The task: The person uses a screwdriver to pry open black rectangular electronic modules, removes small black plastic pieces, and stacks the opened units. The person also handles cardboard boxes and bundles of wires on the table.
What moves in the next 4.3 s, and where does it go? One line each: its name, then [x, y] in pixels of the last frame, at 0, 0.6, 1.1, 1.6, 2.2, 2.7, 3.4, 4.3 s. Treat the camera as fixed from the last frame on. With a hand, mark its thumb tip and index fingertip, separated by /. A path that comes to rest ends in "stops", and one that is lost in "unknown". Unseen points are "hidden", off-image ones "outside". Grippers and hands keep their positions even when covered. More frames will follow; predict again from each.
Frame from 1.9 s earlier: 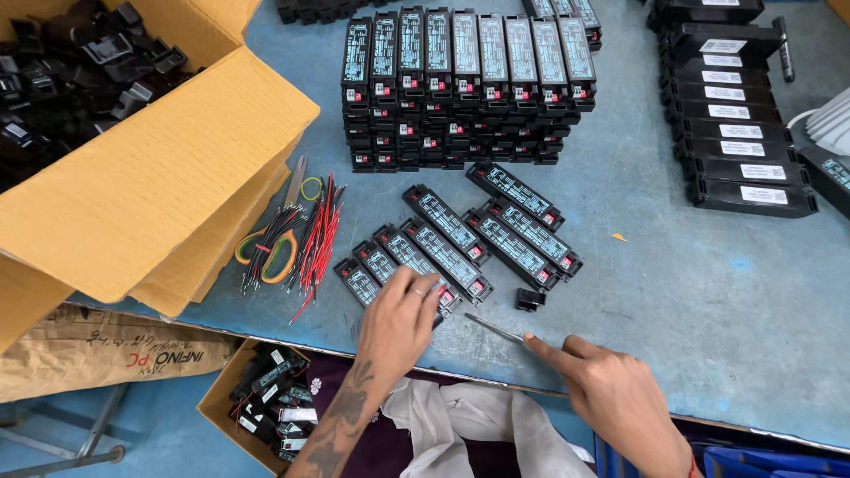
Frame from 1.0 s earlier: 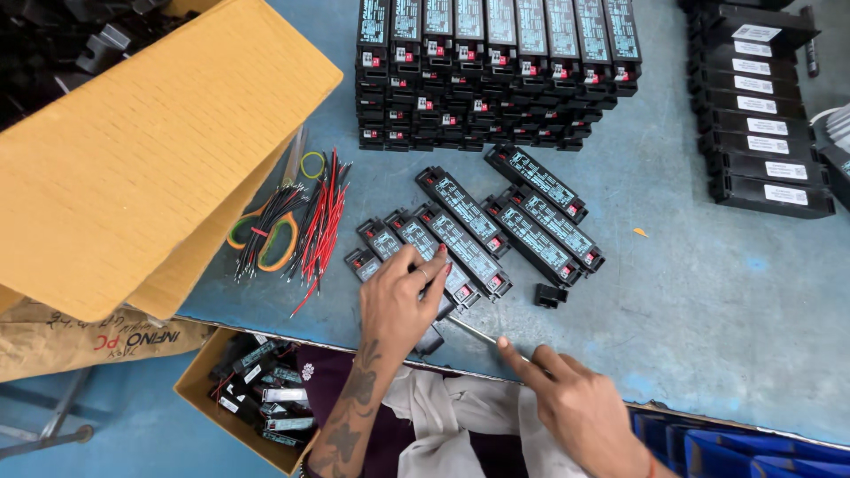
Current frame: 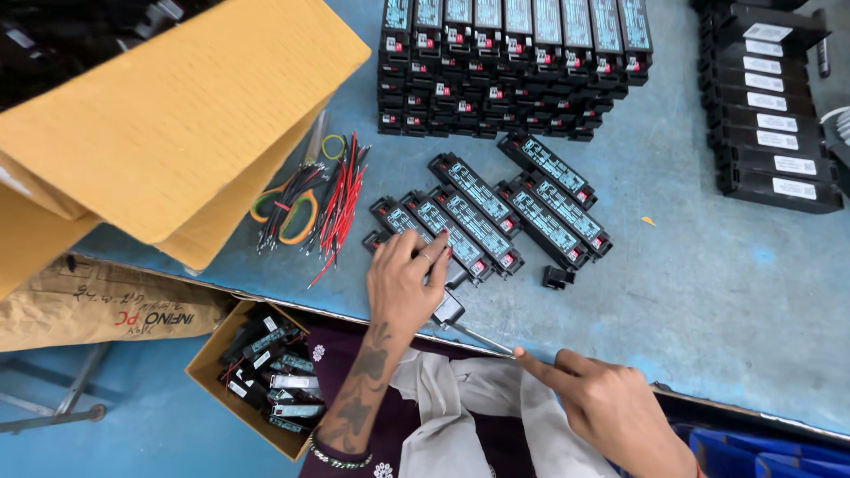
yellow-handled screwdriver: [523, 357] [532, 365] [527, 359] [533, 333] [533, 328] [527, 313] [522, 318] [515, 286]
black electronic module: [417, 242] [417, 242] [417, 242] [417, 242] [417, 242] [417, 242] [423, 238] [414, 218]
small black plastic cap: [449, 311] [449, 311] [449, 311] [449, 311] [453, 308] [406, 263] hidden hidden
left hand: [445, 253]/[447, 234] [447, 247]/[449, 229] [450, 248]/[448, 229] [449, 266]/[453, 245] [464, 312]/[459, 293] [400, 248]/[416, 240] [442, 219]/[442, 201] [463, 259]/[458, 230]
right hand: [572, 391]/[513, 342] [568, 396]/[525, 350] [556, 389]/[508, 339] [570, 361]/[512, 319] [588, 369]/[528, 315] [570, 347]/[525, 297] [563, 345]/[520, 298] [539, 299]/[496, 258]

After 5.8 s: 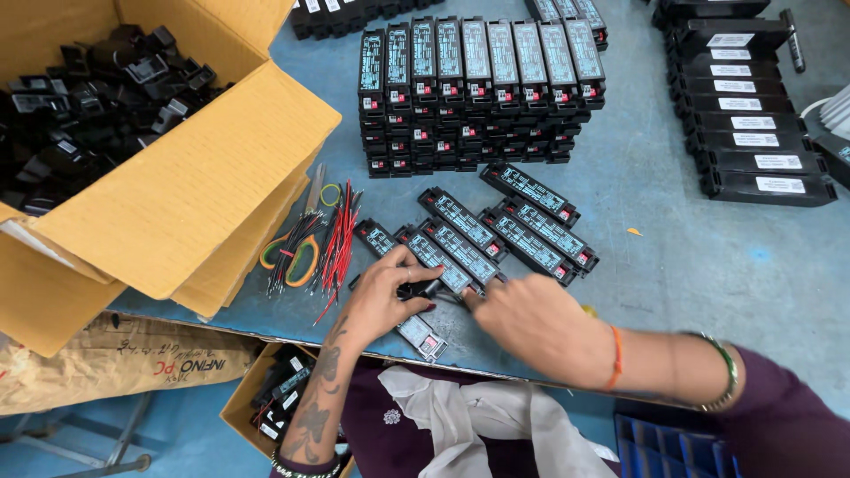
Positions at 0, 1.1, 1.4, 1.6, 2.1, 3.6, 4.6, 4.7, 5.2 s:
yellow-handled screwdriver: [498, 304] [631, 244] [643, 262] [643, 262] [643, 262] [643, 262] [643, 262] [640, 261] [670, 264]
black electronic module: [529, 247] [529, 247] [529, 247] [529, 247] [529, 247] [529, 247] [529, 247] [529, 247] [510, 240]
black electronic module: [549, 234] [549, 234] [549, 234] [549, 234] [549, 234] [549, 234] [549, 234] [549, 234] [532, 237]
black electronic module: [530, 195] [530, 195] [530, 195] [530, 195] [530, 195] [530, 195] [530, 195] [525, 192] [534, 217]
small black plastic cap: [428, 288] [428, 288] [428, 288] [420, 290] [403, 295] hidden hidden hidden hidden
left hand: [431, 310]/[440, 268] [409, 275]/[420, 260] [386, 225]/[387, 219] [389, 219]/[384, 220] [404, 233]/[394, 234] outside [525, 241]/[517, 207] [552, 218]/[543, 184] [561, 233]/[581, 208]
right hand: [496, 312]/[476, 291] [658, 283]/[628, 243] [544, 292]/[504, 251] [430, 308]/[396, 286] [422, 305]/[409, 287] outside [629, 284]/[652, 247] [648, 290]/[659, 261] [709, 285]/[714, 268]

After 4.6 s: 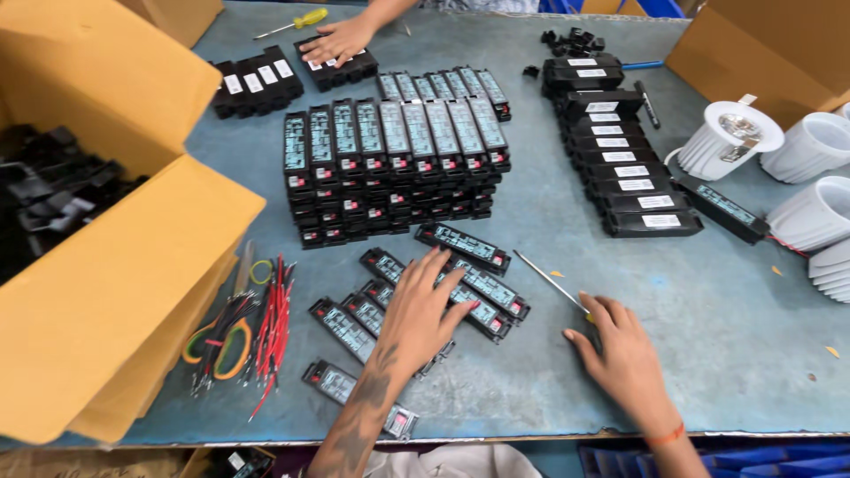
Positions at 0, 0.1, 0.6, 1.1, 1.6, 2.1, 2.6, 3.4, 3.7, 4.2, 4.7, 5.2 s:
yellow-handled screwdriver: [574, 301] [577, 305] [602, 305] [630, 307] [619, 305] [574, 288] [563, 289] [564, 307] [565, 305] [559, 298] [549, 303] [561, 334]
black electronic module: [487, 288] [487, 288] [479, 293] [486, 298] [483, 302] stops
black electronic module: [464, 247] [465, 249] [478, 270] [496, 285] [501, 295] [500, 295] stops
left hand: [470, 304]/[457, 271] [492, 278]/[479, 246] [503, 289]/[517, 263] [506, 290]/[506, 266] [518, 304]/[512, 277] [518, 304]/[511, 276] [516, 305]/[509, 277] [514, 309]/[510, 278] [516, 308]/[510, 278] [513, 309]/[511, 279] [511, 307]/[510, 278] [520, 308]/[511, 279]
right hand: [571, 334]/[584, 295] [588, 336]/[592, 307] [637, 325]/[639, 308] [736, 299]/[670, 313] [687, 293]/[618, 315] [614, 274]/[569, 284] [581, 286]/[554, 303] [594, 305]/[556, 324] [591, 302]/[555, 321] [570, 296]/[546, 317] [557, 310]/[536, 326] [581, 334]/[550, 352]

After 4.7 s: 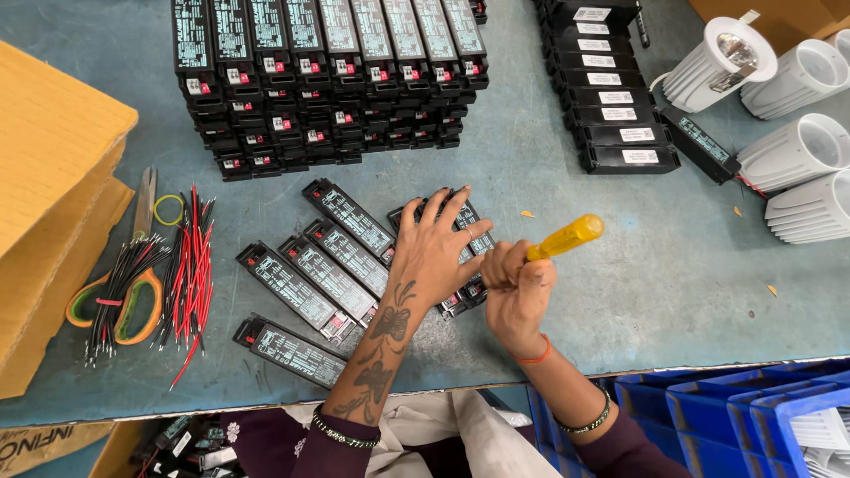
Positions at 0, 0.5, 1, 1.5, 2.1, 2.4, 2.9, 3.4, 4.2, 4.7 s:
yellow-handled screwdriver: [527, 255] [536, 288] [531, 256] [544, 241] [532, 260] [530, 264] [525, 269] [549, 288] [611, 264] [572, 255]
black electronic module: [450, 254] [449, 256] [450, 257] [453, 257] [451, 255] [453, 255] [453, 256] [457, 262] [467, 257] [467, 257]
left hand: [485, 258]/[486, 225] [495, 260]/[486, 226] [489, 261]/[485, 227] [486, 262]/[487, 227] [483, 260]/[487, 225] [483, 260]/[487, 226] [487, 261]/[486, 226] [497, 261]/[488, 228] [475, 316]/[468, 261] [467, 315]/[474, 252]
right hand: [543, 270]/[514, 284] [565, 296]/[526, 310] [534, 265]/[506, 261] [559, 246]/[520, 269] [573, 261]/[529, 279] [559, 271]/[528, 283] [516, 259]/[520, 291] [531, 269]/[532, 307] [609, 270]/[582, 233] [582, 258]/[580, 218]

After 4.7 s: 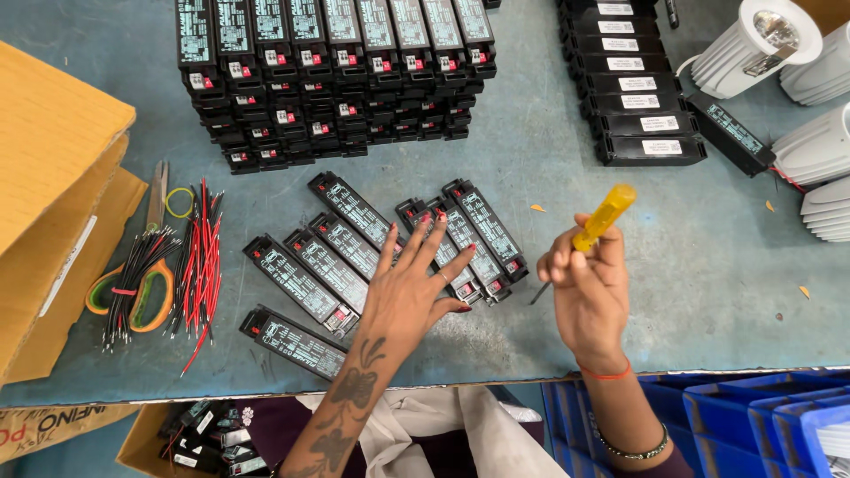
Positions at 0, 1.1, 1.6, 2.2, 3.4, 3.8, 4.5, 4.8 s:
yellow-handled screwdriver: [574, 250] [550, 287] [537, 314] [553, 286] [505, 268] [447, 238] [443, 245] [436, 248]
left hand: [467, 309]/[475, 246] [469, 308]/[474, 245] [468, 307]/[472, 246] [467, 305]/[473, 244] [380, 244]/[394, 214] stops
right hand: [583, 253]/[583, 211] [658, 260]/[575, 289] [621, 299]/[562, 319] [665, 275]/[594, 303] [598, 252]/[534, 273] [522, 214]/[479, 244] [512, 225]/[476, 255] [497, 228]/[466, 261]

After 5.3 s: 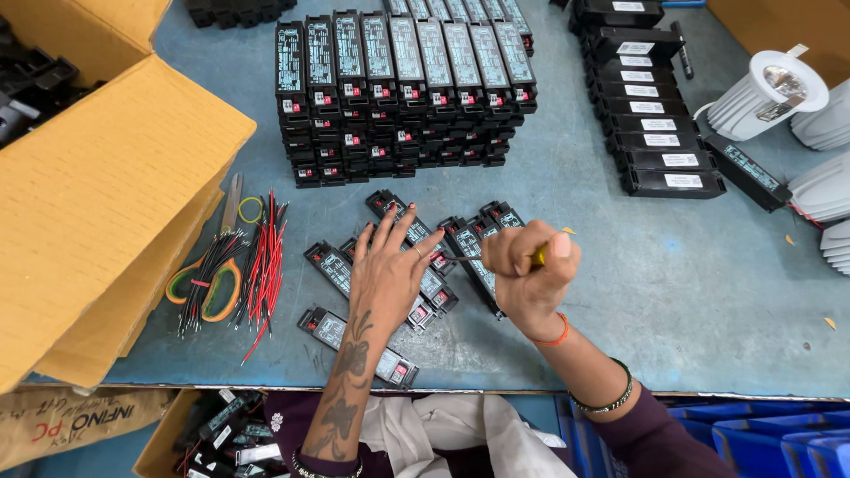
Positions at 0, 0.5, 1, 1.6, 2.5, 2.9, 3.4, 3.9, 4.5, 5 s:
yellow-handled screwdriver: [502, 258] [519, 267] [515, 280] [508, 290] [518, 315] [506, 326] [537, 319] [490, 327] [486, 340] [516, 338]
left hand: [430, 254]/[442, 231] [430, 255]/[442, 230] [431, 253]/[442, 230] [430, 255]/[442, 232] [435, 265]/[439, 231] [435, 263]/[438, 230] [435, 265]/[439, 231] [436, 264]/[436, 233] [434, 264]/[435, 233] [433, 262]/[428, 218]
right hand: [570, 238]/[531, 267] [599, 254]/[550, 278] [584, 286]/[549, 305] [582, 317]/[541, 326] [601, 317]/[559, 339] [582, 335]/[550, 358] [645, 319]/[590, 345] [573, 323]/[535, 350] [574, 341]/[528, 368] [616, 345]/[561, 364]

